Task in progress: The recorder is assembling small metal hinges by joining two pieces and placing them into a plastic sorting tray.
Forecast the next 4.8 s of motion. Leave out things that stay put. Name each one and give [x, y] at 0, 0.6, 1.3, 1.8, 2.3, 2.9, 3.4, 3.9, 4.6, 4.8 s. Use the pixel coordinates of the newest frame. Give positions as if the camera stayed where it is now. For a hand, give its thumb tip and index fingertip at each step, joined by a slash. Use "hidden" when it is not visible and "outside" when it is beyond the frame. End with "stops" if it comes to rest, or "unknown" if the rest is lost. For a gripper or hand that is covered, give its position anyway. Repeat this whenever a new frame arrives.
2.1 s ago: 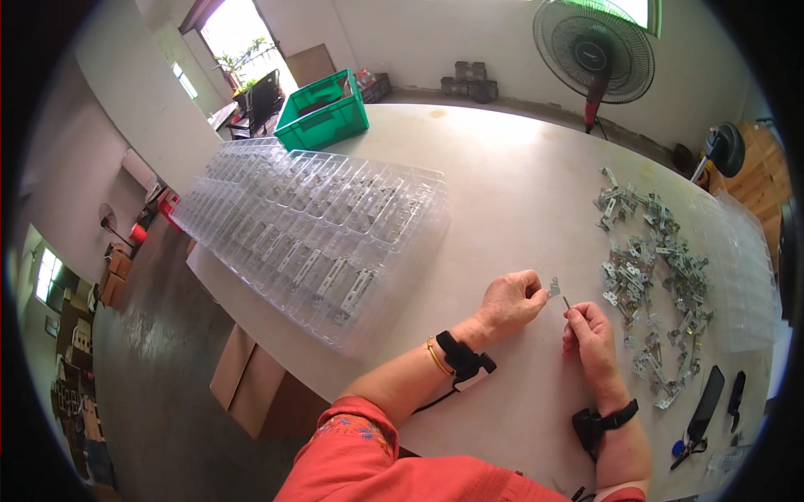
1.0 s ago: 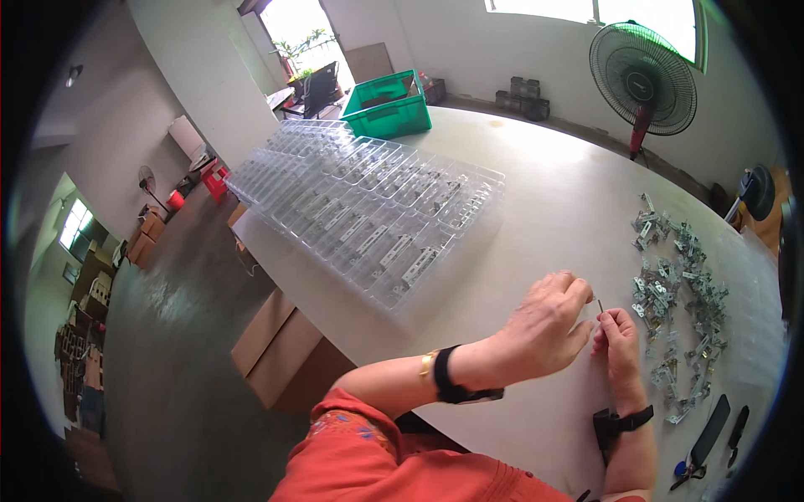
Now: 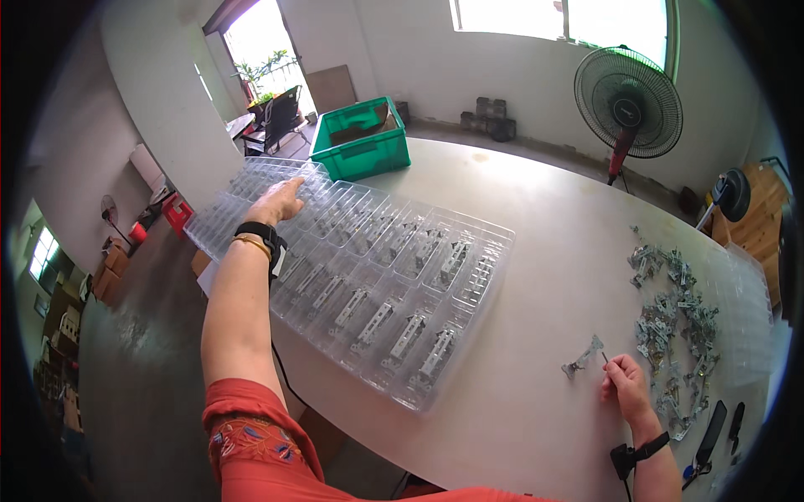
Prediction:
small metal hinge: [583, 358] [583, 358] [583, 358] [583, 358] [580, 341] [587, 333] [459, 237] [472, 245] hidden hidden
left hand: [298, 201]/[301, 179] [286, 200]/[305, 182] [350, 230]/[353, 213] [547, 442]/[560, 422] [575, 351]/[568, 338] [574, 345]/[572, 337] [458, 246]/[444, 242] [463, 245]/[453, 246] [406, 224]/[397, 224] [345, 237]/[339, 237]

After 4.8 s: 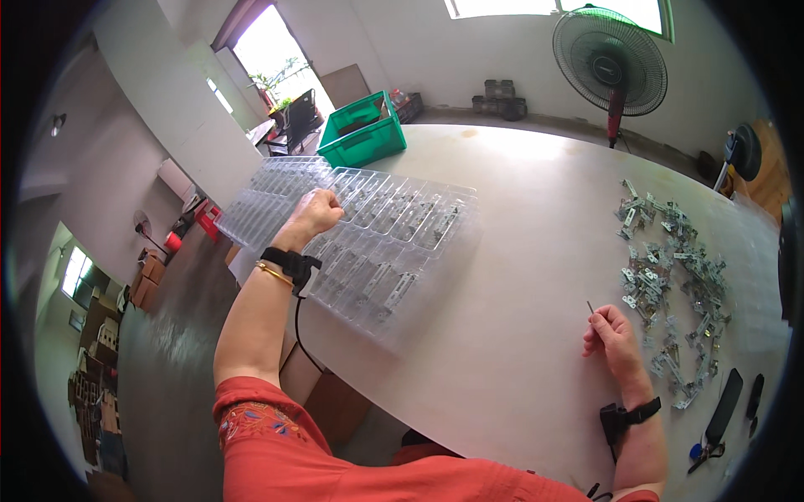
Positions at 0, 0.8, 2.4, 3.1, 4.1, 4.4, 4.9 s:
clear plastic tray filled with hinges: [382, 245] [382, 245] [380, 246] [379, 243] [354, 235] [303, 215] [263, 215]
left hand: [339, 211]/[335, 213] [370, 242]/[354, 212] [370, 246]/[360, 234] [370, 248]/[362, 232] [345, 228]/[342, 212] [297, 214]/[293, 199] [248, 222]/[245, 206]

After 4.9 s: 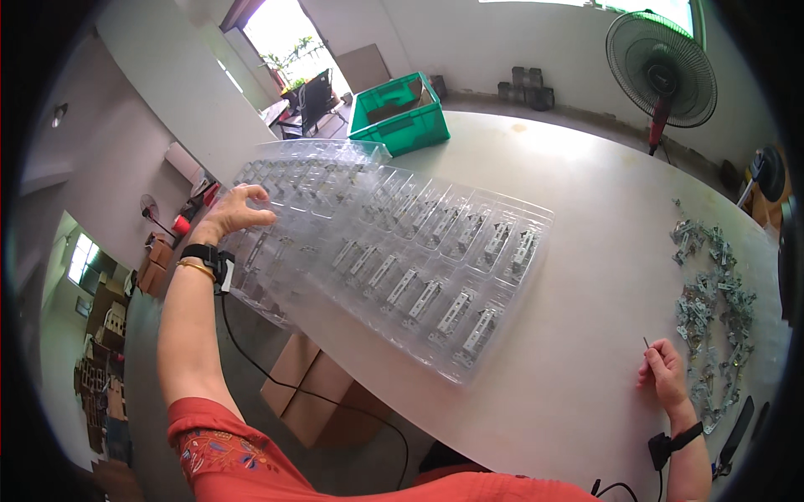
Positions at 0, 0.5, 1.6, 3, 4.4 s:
clear plastic tray filled with hinges: [291, 216] [291, 199] [301, 190] [288, 192] [557, 239]
left hand: [270, 220]/[264, 200] [264, 205]/[260, 189] [282, 196]/[284, 184] [250, 231]/[252, 234] [270, 229]/[266, 211]

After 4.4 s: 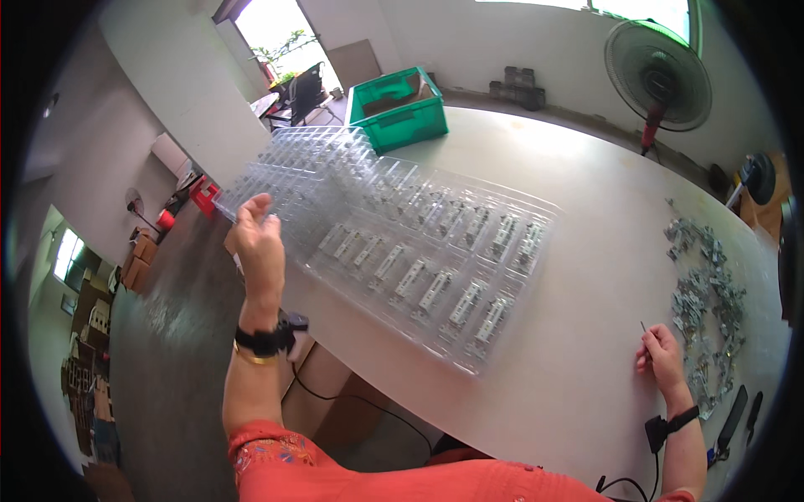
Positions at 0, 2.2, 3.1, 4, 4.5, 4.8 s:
thin metal pin tool: [644, 328] hidden hidden [613, 363] [621, 363] [624, 357]
empty clear plastic tray: hidden [768, 299] [760, 292] [688, 167] [452, 207] [438, 238]
left hand: [273, 218]/[269, 199] [751, 324]/[763, 321] [746, 339]/[750, 345] [697, 231]/[711, 234] [415, 308]/[429, 302] [407, 328]/[416, 324]
right hand: [648, 332]/[647, 337] [601, 367]/[594, 350] [581, 371]/[580, 356] [623, 369]/[615, 366] [628, 368]/[626, 371] [632, 362]/[628, 367]

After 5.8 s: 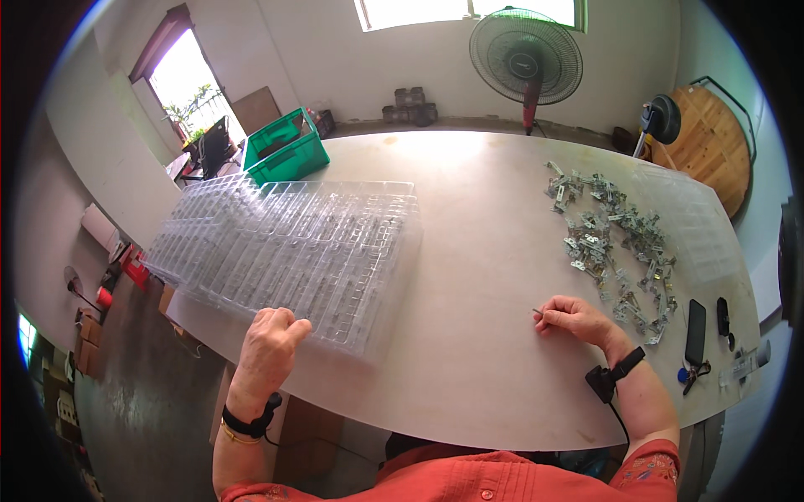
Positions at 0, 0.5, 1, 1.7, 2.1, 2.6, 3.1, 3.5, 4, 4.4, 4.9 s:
thin metal pin tool: [536, 311] [540, 310] [547, 309] [529, 322] hidden hidden hidden hidden [585, 302] [561, 311] [613, 263]
small metal hinge: hidden hidden hidden [647, 318] [635, 312] [624, 305] [615, 315] [597, 325] [561, 305] [555, 297] [582, 286]
left hand: [294, 332]/[304, 329] [298, 333]/[308, 332] [270, 333]/[279, 305] [512, 371]/[523, 362] [532, 307]/[537, 309] [518, 304]/[525, 306] [517, 306]/[525, 306] stops
right hand: [545, 313]/[539, 318] [546, 315]/[542, 319] [553, 310]/[548, 317] [538, 325]/[531, 329] [619, 313]/[619, 315] [634, 302]/[638, 303] [627, 315]/[631, 314] [614, 316]/[615, 319] [587, 312]/[588, 315] [571, 313]/[574, 313] [614, 264]/[615, 269]

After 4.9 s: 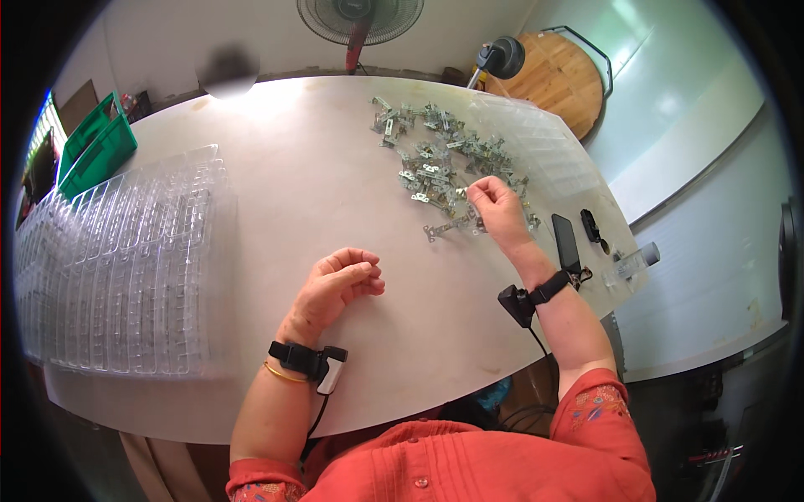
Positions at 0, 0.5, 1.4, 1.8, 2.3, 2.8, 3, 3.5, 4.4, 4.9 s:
thin metal pin tool: [464, 190] [437, 182] [369, 229] [370, 225] [373, 232] [376, 248] [367, 256] [376, 248] [434, 226] [388, 180]
metal hinge with brass fitting: hidden hidden [368, 220] [363, 218] [359, 215] [340, 210] [340, 210] [350, 208] [350, 213] [361, 216]
slotted metal hinge piece: hidden hidden hidden [380, 245] [379, 249] [365, 235] [363, 234] [370, 229] [428, 214] hidden
left hand: [363, 262]/[374, 258] [361, 256]/[372, 254] [359, 249]/[354, 261] [352, 246]/[352, 258] [342, 240]/[345, 253] [325, 234]/[332, 245] [323, 233]/[331, 244] [338, 238]/[341, 250] [343, 240]/[342, 251] [348, 245]/[347, 256]
right hand: [465, 190]/[466, 195] [440, 188]/[442, 192] [376, 237]/[379, 230] [383, 228]/[386, 223] [383, 239]/[383, 233] [383, 248]/[383, 240] [380, 260]/[378, 254] [389, 251]/[385, 245] [448, 228]/[450, 225] [396, 190]/[396, 188]

